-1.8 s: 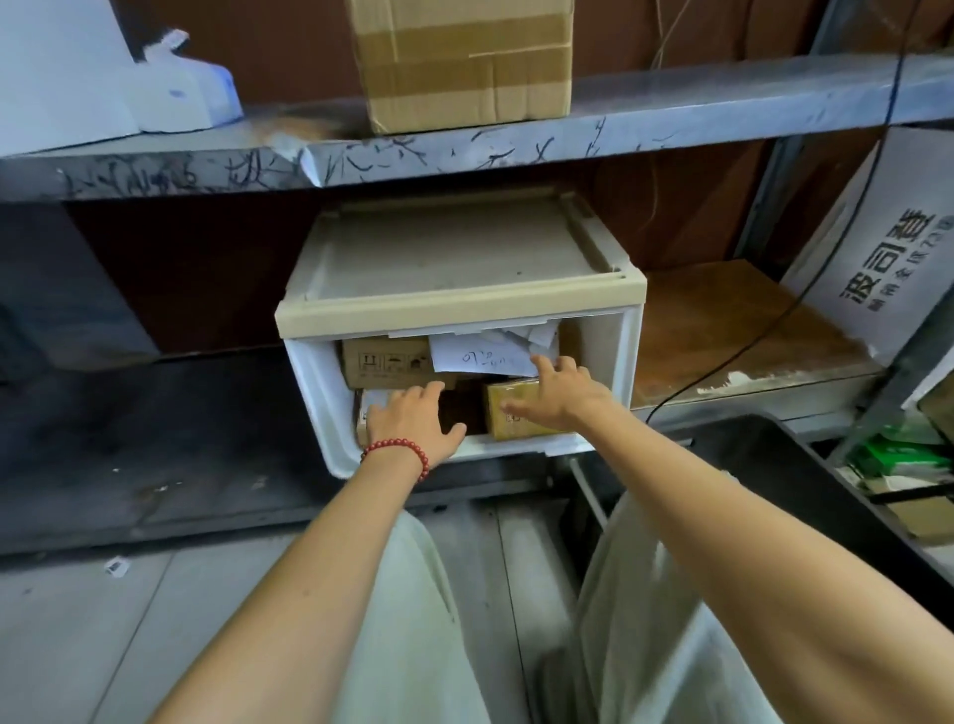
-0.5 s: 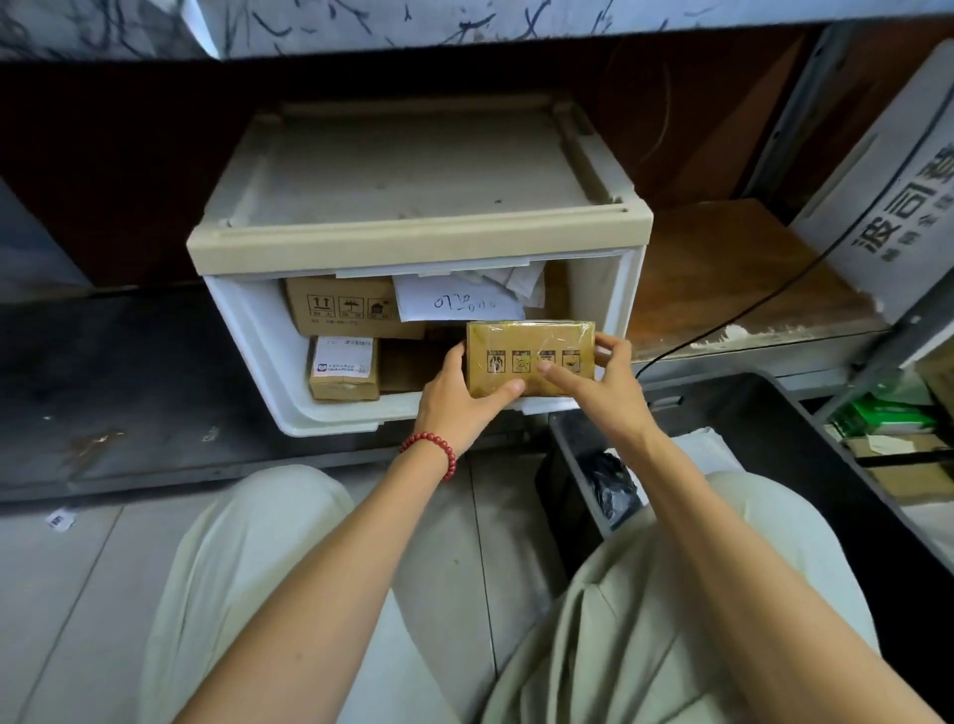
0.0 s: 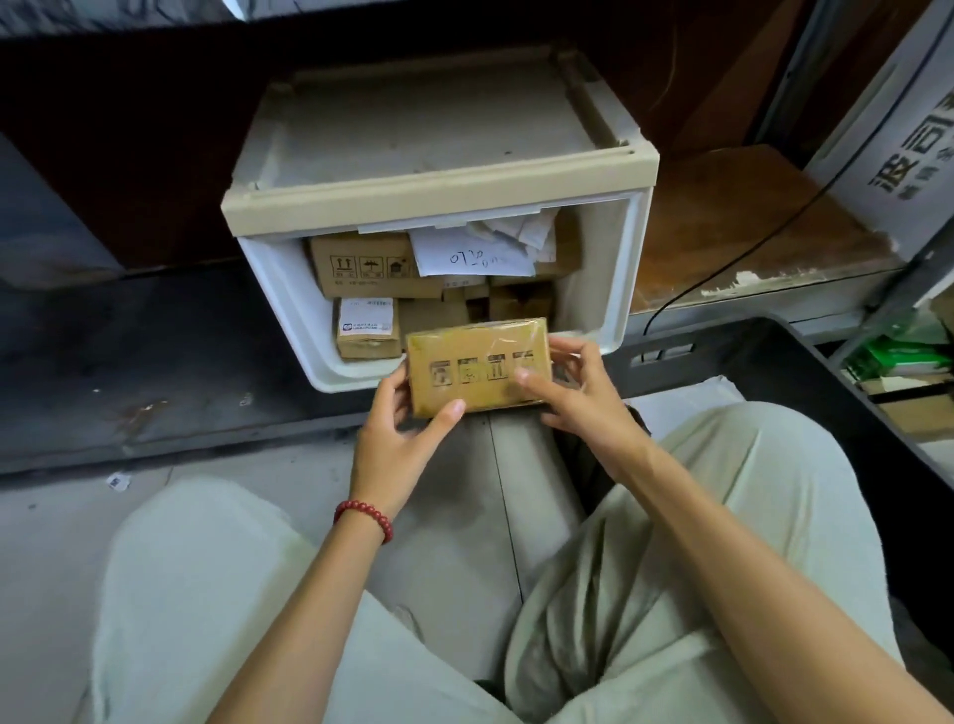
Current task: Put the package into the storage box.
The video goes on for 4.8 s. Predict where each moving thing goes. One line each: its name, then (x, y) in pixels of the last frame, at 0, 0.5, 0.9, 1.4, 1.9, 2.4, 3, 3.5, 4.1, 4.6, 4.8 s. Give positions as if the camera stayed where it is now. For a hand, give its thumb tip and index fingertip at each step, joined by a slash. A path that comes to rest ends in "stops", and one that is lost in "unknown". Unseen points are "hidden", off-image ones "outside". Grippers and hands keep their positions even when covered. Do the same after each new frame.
taped cardboard box with blue-marked label: (479, 367) (463, 389) (473, 386) (473, 409) (550, 318) (899, 296) (776, 431) (732, 400) stops
left hand: (461, 404)/(423, 364) (443, 428)/(402, 374) (461, 401)/(412, 328) (413, 359)/(415, 344) (540, 305)/(511, 281) (941, 263)/(883, 172) (781, 429)/(758, 360) (714, 393)/(703, 346) (588, 356)/(573, 314) (533, 337)/(505, 287) (541, 334)/(516, 278)
right hand: (515, 372)/(537, 341) (490, 386)/(505, 354) (499, 380)/(519, 363) (504, 371)/(505, 343) (584, 276)/(618, 213) outside (826, 418)/(844, 467) (744, 401)/(724, 419) (633, 343)/(657, 313) (580, 340)/(608, 305) (570, 332)/(597, 293)

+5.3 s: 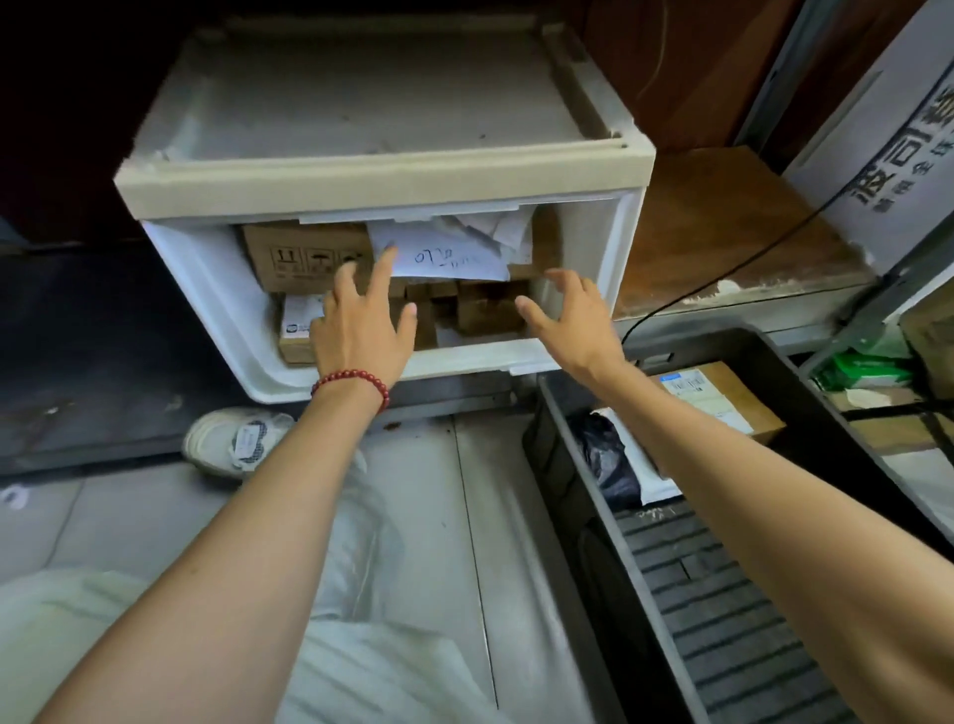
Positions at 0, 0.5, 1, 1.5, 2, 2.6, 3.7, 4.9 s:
flat pale blue mailer with handwriting: (435, 252) (434, 256) (466, 351) (485, 376) (492, 391) (543, 406) (618, 399) (755, 551)
small white padded envelope: (498, 227) (498, 227) (498, 227) (498, 227) (498, 227) (498, 227) (498, 227) (500, 344)
large white bubble mailer: hidden hidden (434, 262) (434, 262) (444, 265) (445, 265) (445, 330) (445, 330)
left hand: (409, 302)/(386, 244) (397, 274)/(375, 244) (434, 346)/(427, 330) (458, 356)/(431, 320) (423, 285)/(395, 282) (423, 295)/(406, 309) (528, 310)/(546, 349) (593, 419)/(584, 377)
right hand: (519, 294)/(548, 269) (487, 267)/(505, 257) (526, 399)/(525, 373) (547, 420)/(549, 391) (568, 437)/(560, 406) (639, 446)/(629, 420) (688, 412)/(624, 424) (749, 595)/(788, 598)

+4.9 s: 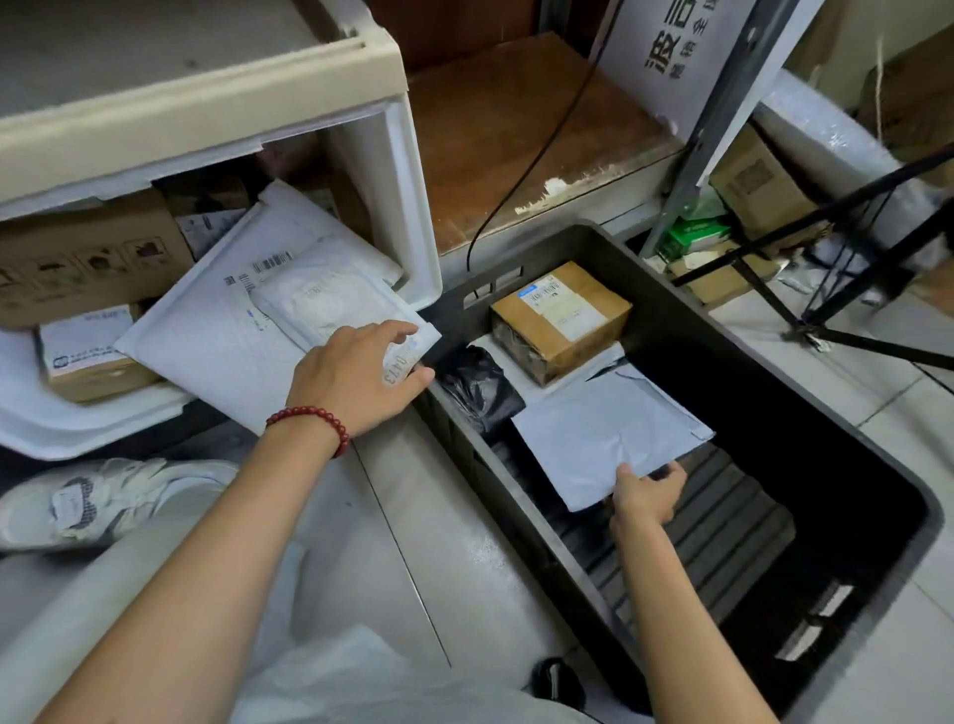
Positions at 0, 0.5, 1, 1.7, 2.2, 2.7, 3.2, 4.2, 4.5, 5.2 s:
flat pale blue mailer with handwriting: (611, 433) (555, 452) (546, 472) stops
small white padded envelope: (340, 306) (338, 310) (340, 321) (368, 319) (409, 331) (449, 351) (590, 444) stops
large white bubble mailer: (238, 316) (238, 316) (238, 316) (238, 316) (238, 316) (238, 316) (238, 316) (239, 306) (252, 316) (330, 388)
left hand: (432, 360)/(416, 319) (387, 365)/(370, 331) (340, 361)/(295, 324) (319, 329)/(307, 323) (435, 359)/(406, 323) (394, 348)/(382, 317) (377, 362)/(372, 340) (293, 346)/(257, 298) (232, 324)/(147, 303) (353, 372)/(292, 327)
right hand: (626, 467)/(658, 457) (555, 464)/(558, 469) (403, 354)/(443, 328) (411, 370)/(416, 373) (412, 370)/(384, 368) (468, 372)/(491, 351) (606, 476)/(624, 457) (349, 370)/(361, 351) (316, 363)/(323, 350) (401, 371)/(397, 350)

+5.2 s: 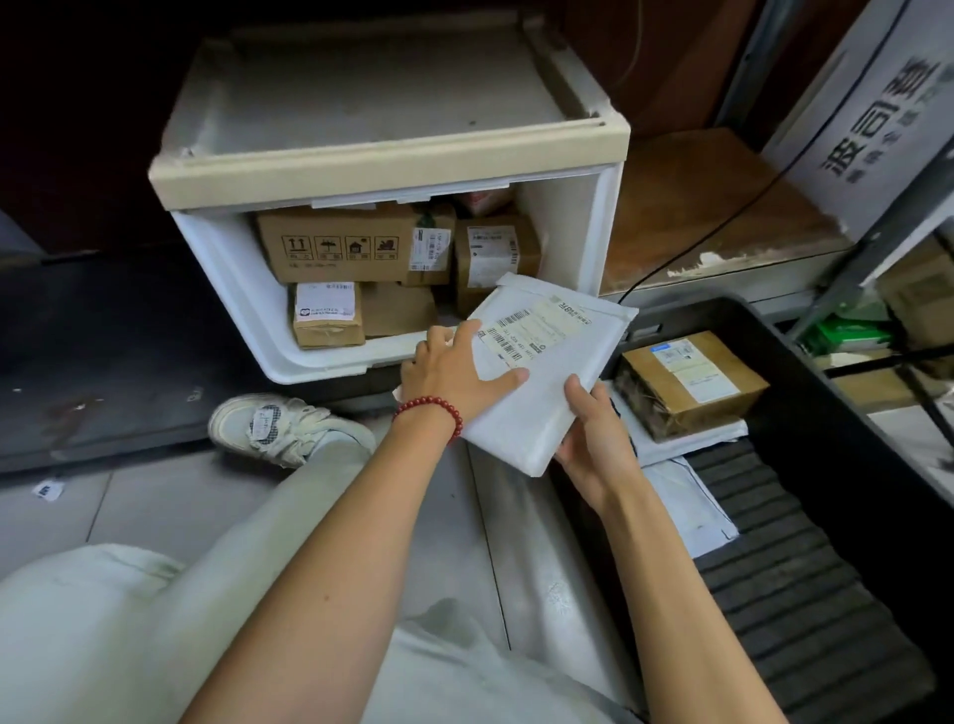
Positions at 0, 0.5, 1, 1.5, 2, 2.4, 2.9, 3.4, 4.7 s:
large white bubble mailer: (526, 369) (562, 345) (597, 348) (582, 342) (568, 356) (672, 362) (770, 517) (680, 514) (712, 506)
left hand: (524, 369)/(479, 324) (594, 372)/(522, 305) (635, 378)/(588, 334) (610, 361)/(580, 315) (552, 353)/(527, 297) (586, 352)/(576, 302) (655, 372)/(660, 339) (605, 381)/(604, 354) (357, 335)/(314, 309)
right hand: (563, 378)/(558, 362) (591, 359)/(553, 348) (591, 383)/(536, 364) (566, 363)/(572, 366) (601, 382)/(619, 375) (699, 399)/(723, 406) (791, 543)/(819, 568) (681, 550)/(670, 550) (447, 391)/(470, 348)

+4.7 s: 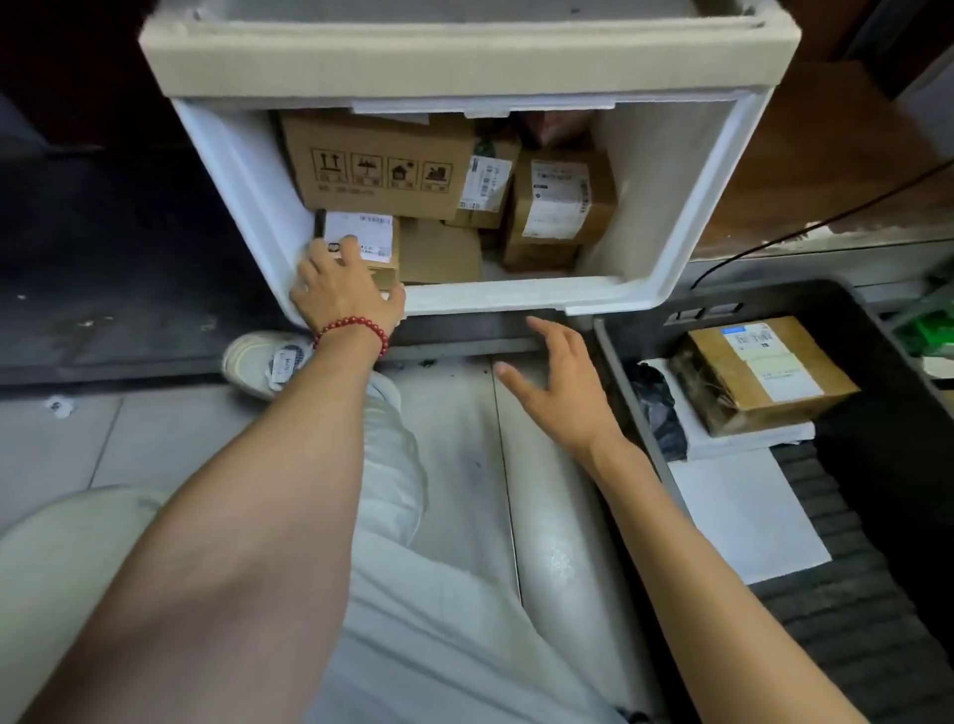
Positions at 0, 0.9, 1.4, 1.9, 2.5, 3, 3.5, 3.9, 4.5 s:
brown cardboard box with handling symbols: (377, 164) (390, 161) (460, 220) (627, 357) (708, 326) (613, 294) (630, 308) (642, 318) (748, 326)
left hand: (396, 280)/(347, 242) (397, 153)/(287, 143) (395, 183)/(360, 207) (588, 330)/(565, 292) (684, 321)/(653, 232) (560, 249)/(506, 239) (560, 246)/(507, 232) (578, 227)/(535, 212) (683, 298)/(656, 241)
right hand: (499, 362)/(529, 313) (436, 183)/(472, 164) (522, 219)/(538, 220) (711, 385)/(737, 373) (717, 412)/(758, 381) (677, 385)/(715, 304) (768, 327)/(759, 285) (720, 351)/(701, 344) (803, 365)/(817, 379)

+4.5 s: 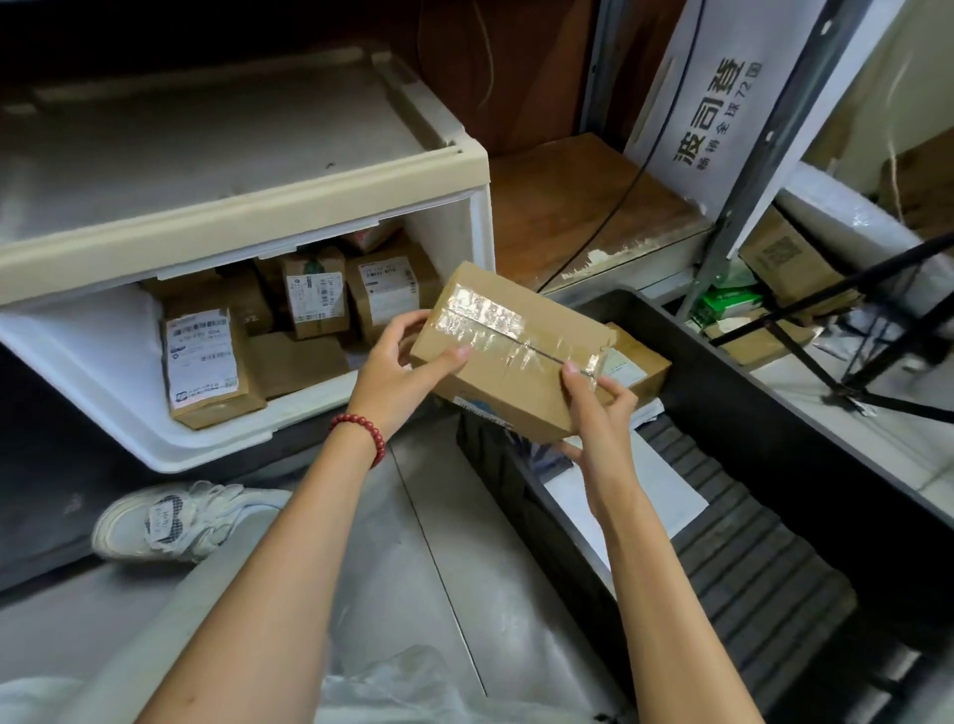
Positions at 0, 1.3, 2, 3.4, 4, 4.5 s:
brown cardboard box with handling symbols: (511, 352) (615, 510) stops
small narrow cardboard box with white label: (209, 366) (209, 366) (209, 366) (245, 336) (423, 383) (392, 398)
left hand: (465, 346)/(437, 310) (594, 488)/(576, 441) (468, 384)/(453, 346) (283, 391)/(207, 329) (377, 395)/(344, 353) (365, 389)/(365, 400)
right hand: (566, 366)/(593, 371) (637, 501)/(673, 521) (508, 410)/(534, 374) (292, 342)/(328, 308) (467, 368)/(477, 344) (412, 404)/(447, 353)

